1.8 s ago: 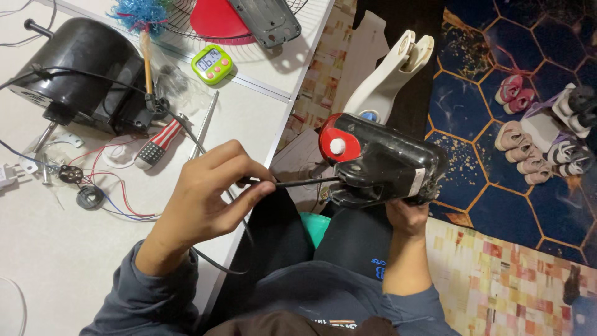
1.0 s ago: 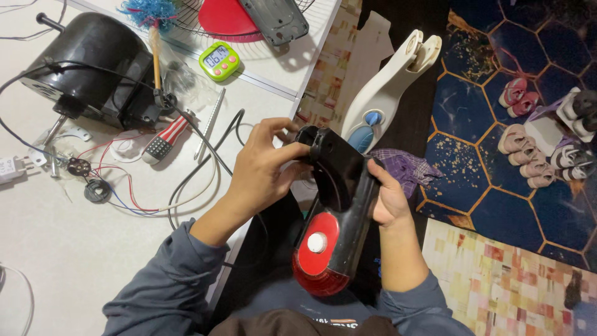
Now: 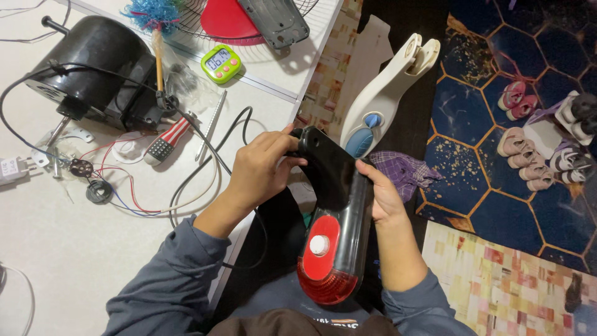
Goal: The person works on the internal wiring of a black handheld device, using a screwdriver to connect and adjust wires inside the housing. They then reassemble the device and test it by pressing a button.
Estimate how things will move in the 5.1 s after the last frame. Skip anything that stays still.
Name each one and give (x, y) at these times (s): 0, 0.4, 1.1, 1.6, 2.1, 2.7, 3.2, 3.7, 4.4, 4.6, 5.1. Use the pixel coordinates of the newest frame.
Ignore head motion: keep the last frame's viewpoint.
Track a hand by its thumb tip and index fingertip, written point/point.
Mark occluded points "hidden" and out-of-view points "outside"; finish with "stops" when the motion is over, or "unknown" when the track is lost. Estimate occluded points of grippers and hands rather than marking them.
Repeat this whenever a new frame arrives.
black and red fan base housing: (338, 205) (352, 187) (339, 186) (345, 186) (343, 183) (349, 137) (345, 169) (330, 185) (331, 168) (341, 184) (355, 188)
left hand: (298, 159)/(294, 147) (297, 157)/(296, 144) (280, 152)/(280, 144) (281, 147)/(288, 142) (287, 155)/(286, 141) (285, 144)/(282, 141) (298, 150)/(292, 139) (295, 143)/(289, 132) (297, 155)/(293, 141) (303, 156)/(295, 138) (300, 156)/(298, 155)
right hand: (361, 162)/(343, 164) (380, 165)/(373, 155) (306, 232)/(296, 208) (292, 239)/(275, 216) (302, 227)/(286, 208) (337, 179)/(357, 167) (365, 155)/(370, 140) (353, 157)/(345, 149) (359, 159)/(358, 139) (370, 162)/(364, 146) (387, 167)/(383, 148)

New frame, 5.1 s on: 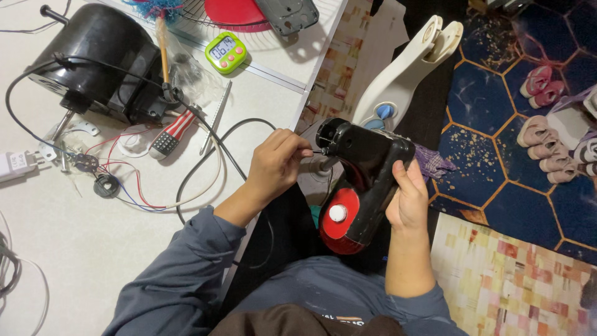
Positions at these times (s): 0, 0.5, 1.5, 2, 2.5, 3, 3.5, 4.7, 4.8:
black and red fan base housing: (364, 182) (374, 178) (359, 180) (367, 170) (364, 167) (354, 189) (358, 192) (376, 153) (375, 156)
left hand: (306, 150)/(304, 149) (312, 151)/(310, 156) (333, 170)/(332, 173) (352, 212)/(348, 201) (351, 207)/(347, 199) (326, 155)/(313, 120) (318, 152)/(311, 110) (306, 153)/(316, 134) (303, 153)/(318, 133)
right hand: (397, 161)/(394, 141) (408, 157)/(405, 137) (399, 157)/(389, 143) (394, 154)/(378, 140) (406, 158)/(392, 139) (387, 157)/(371, 149) (394, 163)/(380, 150) (390, 188)/(406, 169) (388, 193)/(403, 178)

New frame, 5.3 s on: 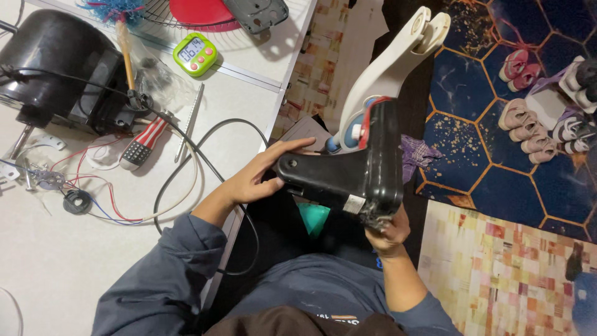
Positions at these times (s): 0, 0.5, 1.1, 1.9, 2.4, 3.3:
black and red fan base housing: (364, 170) (369, 159) (431, 181) (533, 186) (461, 179) (461, 184)
black power cord: (198, 146) (197, 147) (179, 158) (241, 109) (312, 12) (303, 100)
left hand: (286, 185)/(308, 142) (299, 198)/(307, 154) (299, 191)/(315, 157) (161, 106)/(160, 93) (68, 15)/(73, 16) (295, 142)/(298, 127)
right hand: (362, 209)/(368, 209) (376, 182)/(399, 166) (429, 174)/(405, 162) (528, 196)/(514, 173) (481, 167)/(471, 149) (470, 172)/(459, 165)

